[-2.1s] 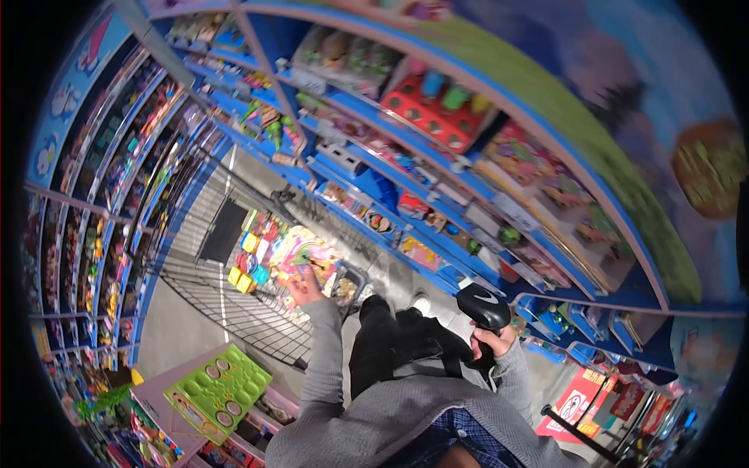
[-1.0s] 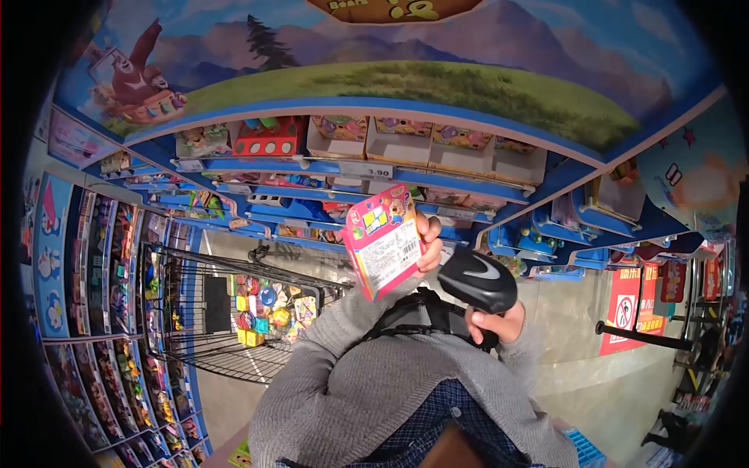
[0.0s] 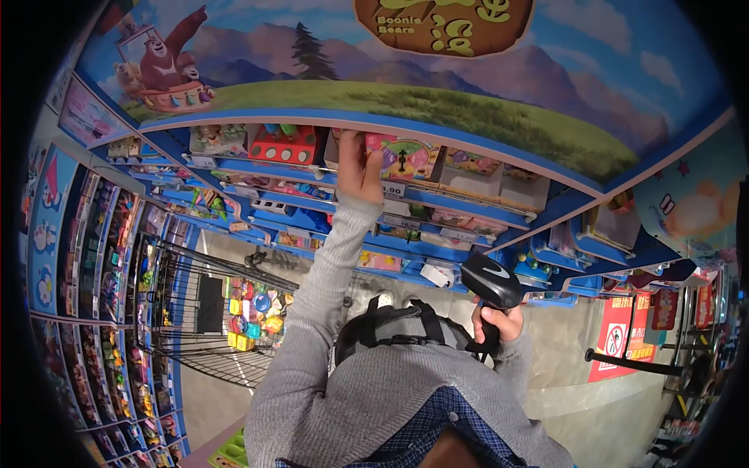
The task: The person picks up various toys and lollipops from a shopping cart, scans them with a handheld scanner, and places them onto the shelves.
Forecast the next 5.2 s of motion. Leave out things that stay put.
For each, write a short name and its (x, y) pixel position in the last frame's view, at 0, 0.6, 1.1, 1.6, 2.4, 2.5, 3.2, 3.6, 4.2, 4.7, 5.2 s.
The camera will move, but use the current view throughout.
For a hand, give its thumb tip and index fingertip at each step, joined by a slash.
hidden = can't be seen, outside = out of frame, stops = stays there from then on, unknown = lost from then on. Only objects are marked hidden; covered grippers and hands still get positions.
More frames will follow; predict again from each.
black handheld barcode scanner: (491, 283) (489, 284) (488, 283) (491, 286) (503, 292) (503, 292) (438, 289) (358, 287) (330, 298) (345, 295) (415, 304)
pink spinner toy box: (401, 157) (418, 156) (422, 155) (428, 155) (422, 153) (420, 152) (414, 146) stops
green spinner toy box: (289, 344) (289, 344) (289, 344) (289, 344) (289, 344) (289, 344) (289, 344) (289, 344) (292, 343) (266, 340) (282, 293)
left hand: (374, 148)/(364, 126) (400, 148)/(403, 134) (412, 160)/(423, 136) (405, 158)/(422, 133) (439, 184)/(438, 153) (438, 190)/(434, 157) (318, 323)/(304, 319) (280, 335)/(266, 335) (299, 347)/(283, 354) (268, 337)/(262, 348) (277, 306)/(257, 308)
right hand: (486, 312)/(478, 299) (483, 312)/(475, 300) (482, 310)/(475, 299) (485, 313)/(477, 302) (497, 318)/(489, 307) (499, 319)/(489, 308) (442, 314)/(436, 306) (361, 309)/(363, 304) (328, 314)/(332, 314) (344, 315)/(348, 313) (416, 328)/(413, 321)

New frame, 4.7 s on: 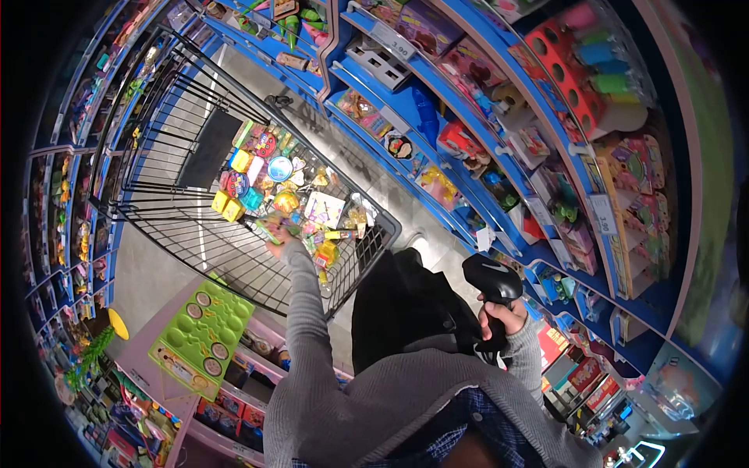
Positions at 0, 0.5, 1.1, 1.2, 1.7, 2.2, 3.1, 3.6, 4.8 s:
black handheld barcode scanner: (493, 280) (541, 320) (578, 349) (580, 349) (598, 348) (588, 357) (596, 355) (591, 356) (584, 361)
green spinner toy box: (276, 228) (430, 247) (537, 293) (550, 297) (588, 349) (601, 346) (651, 291) (641, 258) (647, 258)
left hand: (284, 228)/(268, 237) (426, 271)/(391, 263) (538, 298)/(541, 268) (550, 309)/(557, 277) (599, 359)/(591, 359) (609, 362)/(603, 355) (650, 296)/(665, 306) (640, 264)/(659, 263) (640, 277)/(654, 272)
right hand: (488, 306)/(481, 298) (534, 343)/(527, 331) (569, 366)/(562, 353) (570, 367)/(564, 354) (588, 367)/(584, 352) (574, 379)/(578, 363) (583, 371)/(583, 360) (578, 371)/(579, 360) (571, 378)/(570, 365)

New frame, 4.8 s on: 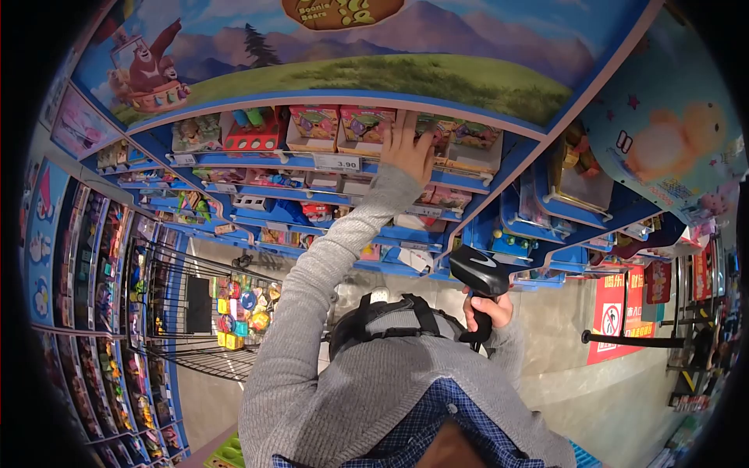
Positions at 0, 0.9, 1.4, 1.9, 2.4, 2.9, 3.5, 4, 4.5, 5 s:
black handheld barcode scanner: (479, 273) (445, 280) (396, 285) (326, 297) (317, 308) (326, 303) (372, 281) (444, 276) (448, 282) (484, 263)
purple spinner toy box: (283, 312) (283, 312) (283, 312) (283, 312) (283, 312) (286, 305) (229, 282) (345, 277) (390, 266) (433, 164)
left hand: (429, 149)/(431, 128) (315, 293)/(315, 289) (285, 295)/(281, 287) (282, 324)/(272, 324) (287, 317)/(272, 323) (290, 308)/(281, 314) (227, 294)/(214, 286) (329, 236)/(349, 229) (383, 222)/(397, 231) (389, 139)/(393, 144)
right hand: (475, 301)/(467, 290) (449, 306)/(440, 299) (396, 312)/(392, 305) (326, 320)/(327, 315) (315, 325)/(318, 323) (323, 320)/(327, 321) (374, 301)/(372, 298) (450, 300)/(442, 296) (455, 309)/(451, 301) (483, 289)/(477, 282)

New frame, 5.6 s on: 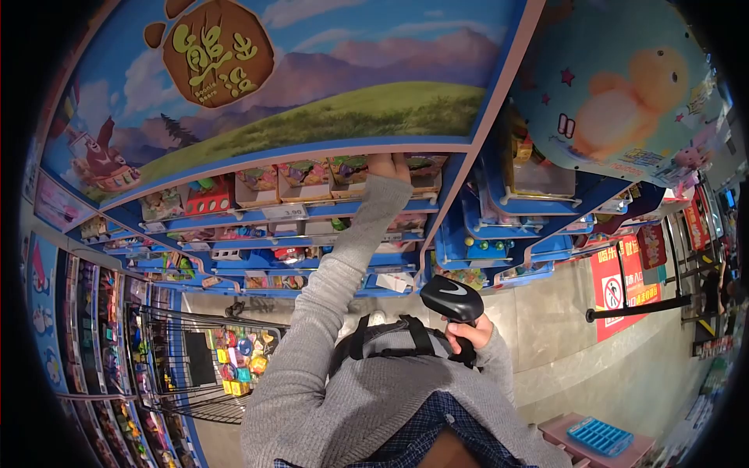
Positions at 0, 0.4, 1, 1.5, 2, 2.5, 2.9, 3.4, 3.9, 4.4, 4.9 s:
black handheld barcode scanner: (452, 301) (448, 300) (447, 303) (451, 306) (450, 296) (429, 327) (412, 314) (322, 317) (317, 333) (320, 329) (330, 328)
left hand: (384, 137)/(389, 138) (422, 162)/(418, 144) (414, 155)/(409, 148) (403, 200)/(401, 185) (349, 319)/(346, 317) (346, 333)/(344, 329) (298, 339)/(296, 336) (279, 370)/(275, 371) (296, 373)/(306, 379) (294, 370)/(298, 367) (289, 364)/(294, 362)
right hand: (451, 327)/(445, 317) (448, 325)/(442, 318) (447, 328)/(441, 320) (452, 330)/(446, 325) (450, 314)/(451, 312) (435, 341)/(435, 331) (413, 330)/(416, 328) (323, 332)/(327, 334) (314, 346)/(323, 349) (318, 343)/(326, 347) (326, 340)/(334, 345)

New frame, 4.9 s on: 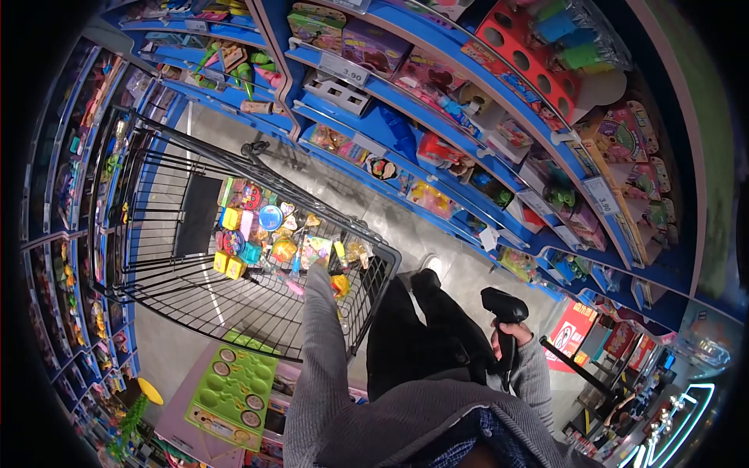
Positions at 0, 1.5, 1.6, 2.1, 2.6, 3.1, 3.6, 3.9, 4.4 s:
black handheld barcode scanner: (504, 308) (510, 293) (516, 294) (572, 319) (597, 344) (604, 358) (600, 344) stops
green spinner toy box: (316, 253) (296, 250) (289, 253) (475, 280) (575, 307) (581, 354) (593, 363) (631, 295) (669, 245)
left hand: (317, 259)/(324, 258) (285, 260)/(284, 257) (285, 269)/(280, 262) (453, 273)/(455, 253) (575, 294)/(573, 284) (591, 344)/(588, 337) (610, 344)/(602, 341) (647, 274)/(643, 266) (683, 227)/(687, 222)
right hand: (503, 324)/(493, 324) (510, 311)/(499, 311) (519, 313)/(505, 310) (572, 344)/(561, 332) (591, 367)/(589, 358) (601, 380)/(594, 371) (596, 369)/(586, 360) stops

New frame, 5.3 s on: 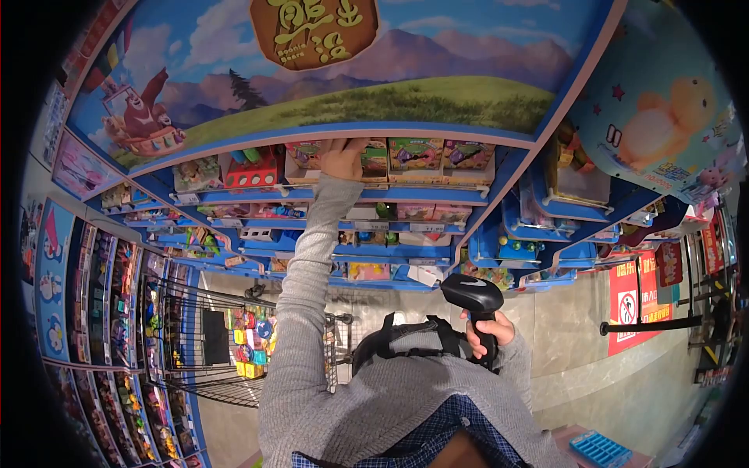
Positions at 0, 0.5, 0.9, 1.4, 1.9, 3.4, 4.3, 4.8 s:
black handheld barcode scanner: (472, 295) (473, 297) (477, 300) (488, 306) (483, 316) (307, 335) (321, 326) (310, 326)
green spinner toy box: (370, 159) (372, 157) (371, 157) (369, 154) (357, 150) stops
left hand: (353, 146)/(365, 134) (357, 136)/(350, 127) (378, 146)/(358, 132) (381, 160)/(366, 135) (359, 220)/(337, 200) (322, 359)/(307, 355) (322, 331)/(322, 337) (322, 335)/(320, 334)
right hand: (481, 324)/(465, 315) (482, 324)/(465, 316) (487, 326)/(471, 319) (498, 332)/(483, 325) (498, 338)/(481, 334) (311, 349)/(314, 351) (321, 340)/(323, 343) (314, 339)/(316, 341)

